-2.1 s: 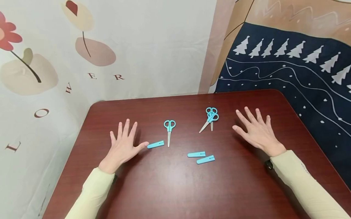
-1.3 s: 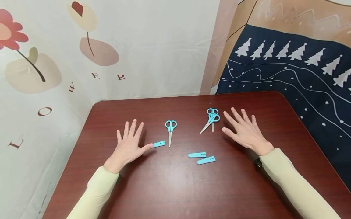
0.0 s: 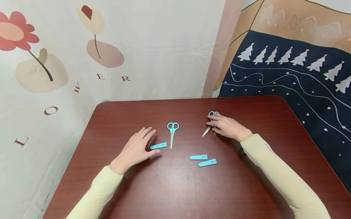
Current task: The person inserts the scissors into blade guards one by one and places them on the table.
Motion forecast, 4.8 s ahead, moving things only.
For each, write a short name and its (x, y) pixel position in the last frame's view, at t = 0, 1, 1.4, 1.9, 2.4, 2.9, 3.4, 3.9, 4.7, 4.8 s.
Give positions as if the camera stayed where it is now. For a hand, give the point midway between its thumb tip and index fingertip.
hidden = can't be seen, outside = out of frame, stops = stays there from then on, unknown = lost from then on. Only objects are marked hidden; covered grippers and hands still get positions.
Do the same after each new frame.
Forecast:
blue-handled scissors: (211, 127) (215, 130) (218, 133) (219, 135) (217, 136) (213, 138) (208, 139) (202, 140) (198, 141) (199, 141)
blue blade guard: (159, 146) (159, 146) (160, 145) (159, 146) (160, 144) (169, 140) (172, 140) (173, 141) (176, 143) (176, 143)
left hand: (152, 141) (159, 147) (157, 148) (155, 148) (157, 145) (165, 142) (169, 142) (170, 142) (173, 144) (173, 144)
right hand: (206, 127) (211, 130) (215, 132) (216, 134) (214, 138) (209, 140) (204, 140) (198, 141) (195, 143) (194, 143)

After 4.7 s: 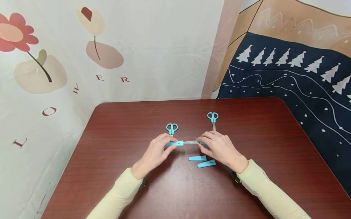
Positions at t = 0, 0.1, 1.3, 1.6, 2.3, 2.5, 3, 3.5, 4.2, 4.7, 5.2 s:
blue blade guard: (175, 144) (175, 144) (179, 144) (179, 145) (180, 145) (180, 145) (181, 145) stops
left hand: (172, 145) (172, 145) (175, 146) (176, 146) (176, 146) (177, 146) stops

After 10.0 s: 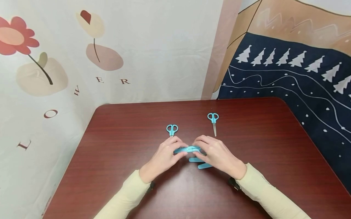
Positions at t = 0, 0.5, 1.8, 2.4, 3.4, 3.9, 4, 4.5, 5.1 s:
blue-handled scissors: (192, 149) (190, 147) (157, 129) stops
blue blade guard: (182, 150) (180, 147) (148, 130) (147, 127) stops
left hand: (183, 151) (177, 148) (145, 132) (144, 128) (148, 125) (157, 133) (158, 136) (163, 144) (174, 147)
right hand: (189, 152) (187, 146) (209, 141) (210, 142) (209, 135) (205, 127) (204, 126) (207, 124) (216, 129)

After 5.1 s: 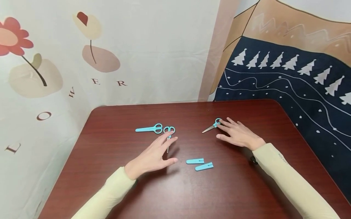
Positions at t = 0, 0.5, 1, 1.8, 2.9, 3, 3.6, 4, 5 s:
blue-handled scissors: (214, 126) (214, 126) (217, 129) (228, 135) (232, 141) (231, 141) (226, 143) (219, 145) (205, 146)
blue blade guard: (195, 161) (195, 161) (195, 161) (195, 161) (196, 159) (196, 159) (192, 155) (185, 153) (176, 146)
left hand: (172, 149) (178, 149) (182, 153) (193, 157) (192, 161) (192, 160) (188, 157) (181, 154) (172, 147)
right hand: (213, 131) (211, 128) (214, 131) (225, 137) (230, 142) (230, 143) (224, 145) (216, 148) (203, 148)

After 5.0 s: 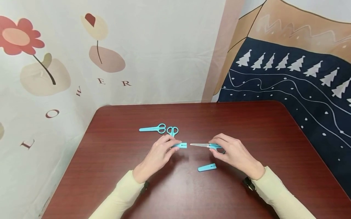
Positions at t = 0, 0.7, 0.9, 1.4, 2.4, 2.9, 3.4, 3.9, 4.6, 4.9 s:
blue-handled scissors: (209, 145) (206, 146) (206, 146) (204, 147) (201, 147) (198, 147) stops
right hand: (206, 148) (203, 148) (203, 149) (201, 150) (197, 149) (195, 149) (193, 150) stops

